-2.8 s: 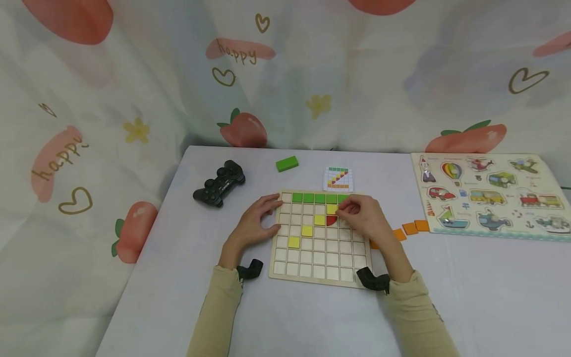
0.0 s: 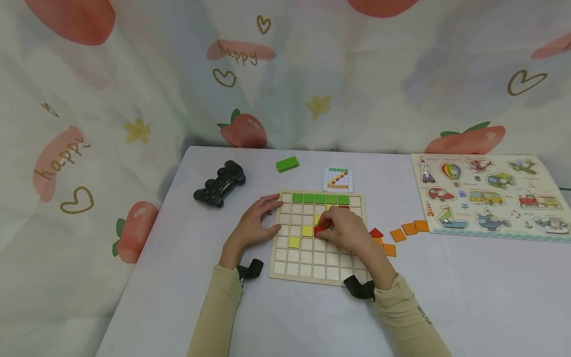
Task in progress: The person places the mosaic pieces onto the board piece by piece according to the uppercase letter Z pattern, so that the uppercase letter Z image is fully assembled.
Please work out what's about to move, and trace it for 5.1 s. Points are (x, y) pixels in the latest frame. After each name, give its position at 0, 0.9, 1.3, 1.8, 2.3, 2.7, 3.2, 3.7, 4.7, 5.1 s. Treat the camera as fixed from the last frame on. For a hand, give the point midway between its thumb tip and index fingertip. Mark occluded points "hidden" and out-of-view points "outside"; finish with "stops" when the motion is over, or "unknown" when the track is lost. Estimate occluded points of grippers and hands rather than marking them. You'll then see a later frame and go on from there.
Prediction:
red quarter-circle mosaic piece: (376, 233) (376, 233) (376, 233) (380, 213) (378, 210) (368, 207) (310, 241) stops
right hand: (328, 232) (327, 224) (363, 219) (387, 218) (386, 212) (376, 209) (322, 239) (314, 242) (397, 213) (407, 227)

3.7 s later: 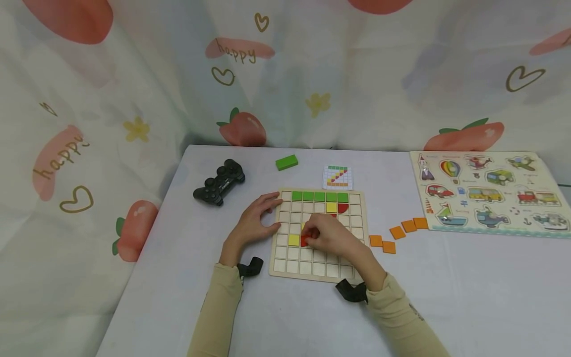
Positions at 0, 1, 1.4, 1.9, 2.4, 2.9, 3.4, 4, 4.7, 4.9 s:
orange square mosaic piece: (420, 223) hidden hidden hidden hidden (412, 222) (411, 213) (329, 217) (294, 252) (293, 252)
orange square mosaic piece: (397, 232) (397, 232) (396, 232) (377, 224) stops
right hand: (314, 240) (396, 211) (406, 224) (391, 217) (397, 203) (413, 211) (412, 216) (335, 219) (300, 256) (300, 253)

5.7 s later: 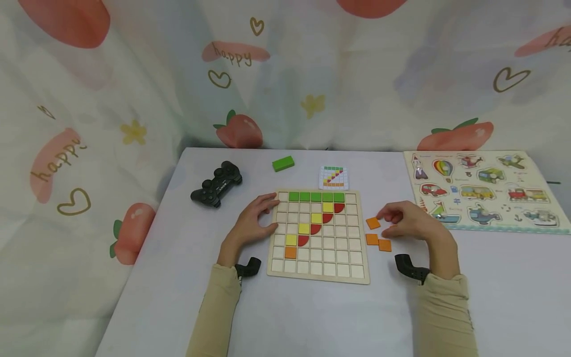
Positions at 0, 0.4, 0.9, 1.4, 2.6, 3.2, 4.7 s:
orange square mosaic piece: (373, 223) (371, 223) (374, 218) (317, 240) (303, 254) stops
orange square mosaic piece: (393, 225) (393, 225) (393, 225) (393, 225) (393, 225) (397, 229) (316, 255)
right hand: (387, 227) (378, 225) (380, 218) (327, 236) unknown

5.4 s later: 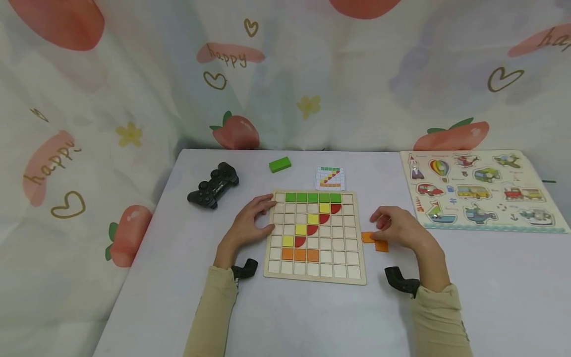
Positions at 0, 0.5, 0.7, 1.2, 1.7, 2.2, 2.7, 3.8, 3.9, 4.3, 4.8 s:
orange square mosaic piece: (368, 237) (371, 227) (372, 226) (345, 235) (327, 253) stops
orange square mosaic piece: (381, 245) (381, 245) (381, 245) (381, 245) (381, 245) (381, 245) (381, 245) (373, 236) (373, 235) (375, 237) (369, 238)
right hand: (379, 229) (380, 228) (382, 225) (355, 233) (338, 250) (349, 240) (389, 241) (381, 237) stops

